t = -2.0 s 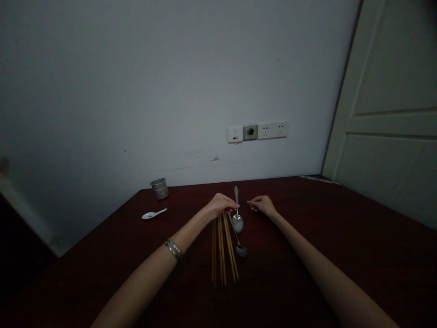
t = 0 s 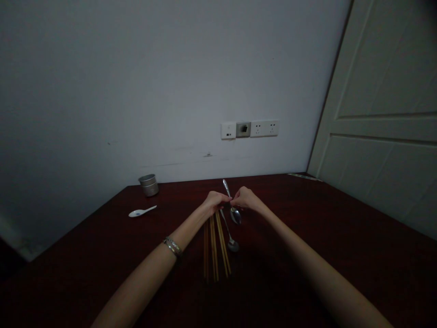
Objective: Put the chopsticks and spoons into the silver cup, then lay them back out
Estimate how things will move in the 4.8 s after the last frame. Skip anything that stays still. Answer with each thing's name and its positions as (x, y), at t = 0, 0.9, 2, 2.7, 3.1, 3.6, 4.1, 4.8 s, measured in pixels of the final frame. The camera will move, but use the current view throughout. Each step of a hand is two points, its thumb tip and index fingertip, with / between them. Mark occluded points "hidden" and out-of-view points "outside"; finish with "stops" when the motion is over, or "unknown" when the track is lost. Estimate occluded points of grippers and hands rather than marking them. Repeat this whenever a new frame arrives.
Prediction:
metal spoon with patterned handle: (231, 202) (233, 213) (233, 222) (234, 227) (234, 227) (234, 227) (233, 224) (232, 224)
left hand: (231, 200)/(231, 199) (214, 189)/(213, 192) (202, 197)/(202, 198) (201, 198)/(201, 200) stops
right hand: (233, 204)/(235, 207) (234, 214)/(237, 214) (234, 225)/(236, 225) (228, 220)/(231, 222) (227, 223)/(229, 224) (225, 223)/(228, 225) (226, 216)/(232, 219) (227, 221)/(232, 223)

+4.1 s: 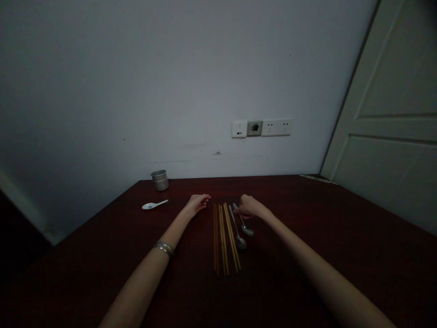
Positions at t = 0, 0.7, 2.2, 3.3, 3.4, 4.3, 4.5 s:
white ceramic spoon: (154, 205) (154, 205) (162, 202) (171, 195) (185, 193) (241, 203) (241, 204)
left hand: (210, 196)/(210, 198) (209, 196)/(210, 198) (178, 193)/(180, 191) (180, 195)/(180, 194) (193, 189)/(192, 190) (246, 193)/(242, 193) (243, 194)/(240, 195)
right hand: (235, 213)/(242, 216) (237, 218)/(242, 220) (249, 198)/(251, 203) (248, 198)/(251, 202) (246, 196)/(250, 201) (237, 184)/(238, 186) (238, 184)/(239, 189)

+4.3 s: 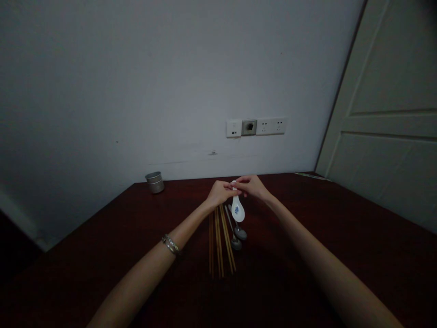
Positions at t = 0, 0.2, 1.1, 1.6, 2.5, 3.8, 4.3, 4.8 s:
white ceramic spoon: (236, 203) (236, 204) (241, 215) stops
silver cup: (155, 182) (155, 182) (155, 182) (155, 182) (155, 182) (155, 182) (168, 179) (180, 176)
left hand: (241, 193)/(238, 193) (237, 194)/(235, 195) (200, 191)/(200, 194) (200, 192)/(201, 195) (201, 193)/(201, 197) (151, 185)/(143, 186) unknown
right hand: (231, 184)/(233, 187) (233, 184)/(234, 189) (235, 197)/(237, 201) (234, 200)/(237, 203) (234, 200)/(235, 203) (250, 195)/(249, 199) stops

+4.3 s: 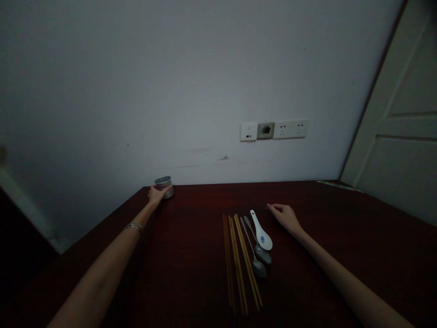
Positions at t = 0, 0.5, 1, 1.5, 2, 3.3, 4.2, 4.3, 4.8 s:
silver cup: (179, 185) (191, 182) (205, 179) (241, 193) (240, 194) stops

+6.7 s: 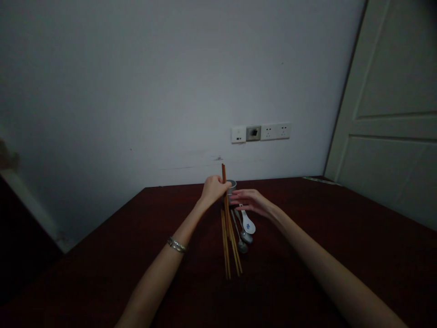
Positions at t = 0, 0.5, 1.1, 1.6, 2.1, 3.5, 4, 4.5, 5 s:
left hand: (228, 183)/(224, 188) (228, 185)/(224, 189) (228, 180)/(228, 182) stops
right hand: (239, 195)/(234, 193) (223, 199)/(223, 200) (228, 199)/(223, 197) stops

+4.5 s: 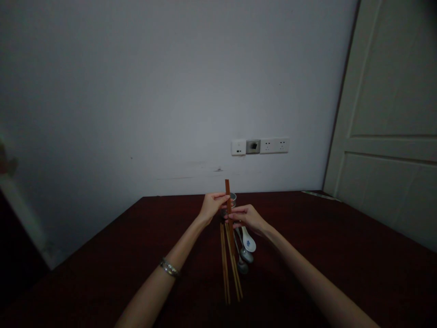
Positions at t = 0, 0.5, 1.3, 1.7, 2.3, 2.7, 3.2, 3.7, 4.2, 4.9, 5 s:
pair of reddish-brown chopsticks: (230, 220) (230, 221) (231, 218) (231, 220) (231, 218) (231, 218) (227, 190) (227, 169) (225, 185) (225, 190) (225, 190)
left hand: (231, 196)/(232, 196) (231, 197)/(232, 197) (233, 197)/(235, 196) (233, 199)/(235, 198) (233, 197)/(236, 196) (233, 196)/(236, 196) (212, 187)/(214, 189) (200, 201)/(202, 204) (199, 205)/(201, 209) stops
right hand: (230, 216)/(225, 213) (230, 216)/(225, 214) (231, 185)/(229, 179) (232, 187)/(230, 182) (232, 185)/(230, 180) (230, 185)/(228, 183) (226, 162)/(226, 161) (226, 148)/(227, 147) (223, 167)/(224, 167) (222, 173)/(223, 173) (222, 173)/(223, 173)

